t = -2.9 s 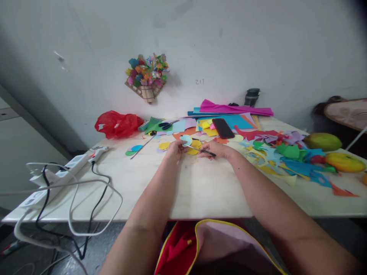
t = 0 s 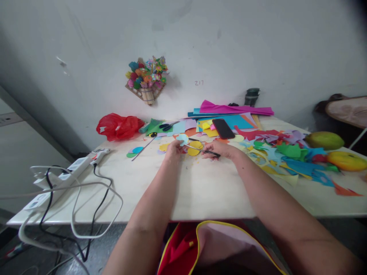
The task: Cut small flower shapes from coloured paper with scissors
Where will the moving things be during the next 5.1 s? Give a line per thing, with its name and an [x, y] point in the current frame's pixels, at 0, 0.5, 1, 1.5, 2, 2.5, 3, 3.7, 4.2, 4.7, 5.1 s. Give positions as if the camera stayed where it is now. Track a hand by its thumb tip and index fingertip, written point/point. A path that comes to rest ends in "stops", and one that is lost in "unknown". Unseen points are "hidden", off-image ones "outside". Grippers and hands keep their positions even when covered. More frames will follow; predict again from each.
black-handled scissors: [203, 151] [203, 151] [202, 152] [202, 151] [205, 145] [199, 147] [198, 147] [198, 145] [197, 145] [200, 146] [206, 149]
right hand: [201, 159]/[202, 157] [200, 159]/[201, 157] [200, 159]/[202, 156] [200, 159]/[202, 156] [201, 152]/[206, 152] [193, 152]/[199, 152] [192, 150]/[199, 152] [192, 150]/[198, 150] [192, 151]/[196, 150] [196, 151]/[203, 152] [204, 155]/[205, 154]

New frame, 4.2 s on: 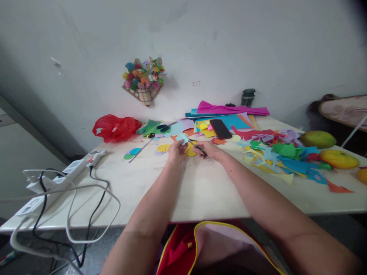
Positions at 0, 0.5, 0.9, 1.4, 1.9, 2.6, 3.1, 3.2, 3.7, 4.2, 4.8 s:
black-handled scissors: [195, 146] [198, 147] [204, 149] [206, 154] [205, 154] [204, 154] [203, 154] [203, 154] [203, 154] [205, 144] [200, 137]
light blue paper flower: [182, 138] [180, 138] [182, 141] [185, 146] [186, 148] [185, 147] [186, 146] [186, 146] [185, 145] [179, 140] [187, 142]
left hand: [183, 140]/[181, 138] [181, 141]/[178, 139] [181, 144]/[179, 140] [184, 147]/[183, 145] [185, 149]/[184, 146] [184, 148]/[183, 146] [184, 148]/[182, 146] [183, 148]/[182, 146] [183, 147]/[182, 145] [179, 142]/[177, 140] [188, 143]/[186, 141]
right hand: [190, 151]/[194, 150] [194, 152]/[200, 153] [201, 156]/[203, 154] [206, 162]/[206, 159] [204, 163]/[205, 160] [203, 162]/[204, 159] [202, 161]/[203, 159] [201, 162]/[203, 159] [200, 162]/[202, 159] [201, 150]/[203, 148] [193, 146]/[198, 139]

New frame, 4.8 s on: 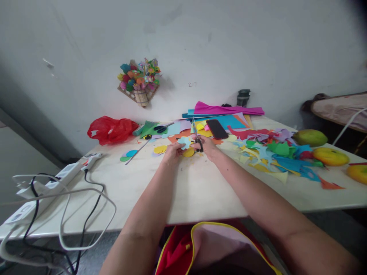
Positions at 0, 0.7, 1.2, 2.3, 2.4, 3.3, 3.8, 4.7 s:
black-handled scissors: [197, 137] [196, 137] hidden [194, 139] [194, 139] [200, 134] [200, 134] [190, 145]
light blue paper flower: [184, 143] [185, 143] [185, 142] [192, 152] [192, 152] [190, 142] [190, 142] [176, 138]
left hand: [185, 144]/[183, 142] [186, 144]/[181, 145] [186, 144]/[183, 144] [191, 152]/[188, 152] [191, 153]/[188, 152] [191, 145]/[187, 145] [192, 145]/[188, 145] [179, 138]/[174, 141]

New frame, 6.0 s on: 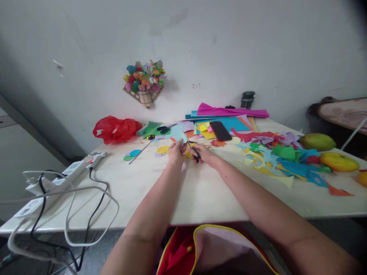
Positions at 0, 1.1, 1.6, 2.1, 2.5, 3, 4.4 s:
black-handled scissors: [192, 147] [191, 148] [191, 147] [191, 148] [196, 149] [203, 152] [204, 153]
light blue paper flower: [180, 138] [180, 138] [181, 139] [181, 140] [178, 139] [184, 144] [183, 146]
left hand: [184, 138]/[180, 141] [183, 138]/[180, 142] [183, 139]/[179, 142] [183, 140]/[180, 141] [180, 140]/[176, 142] [185, 146]/[182, 144] [183, 147]/[182, 145]
right hand: [184, 150]/[190, 154] [183, 150]/[189, 154] [183, 152]/[189, 154] [183, 152]/[189, 155] [191, 152]/[198, 155] [201, 159]/[202, 159] [203, 161]/[202, 160]

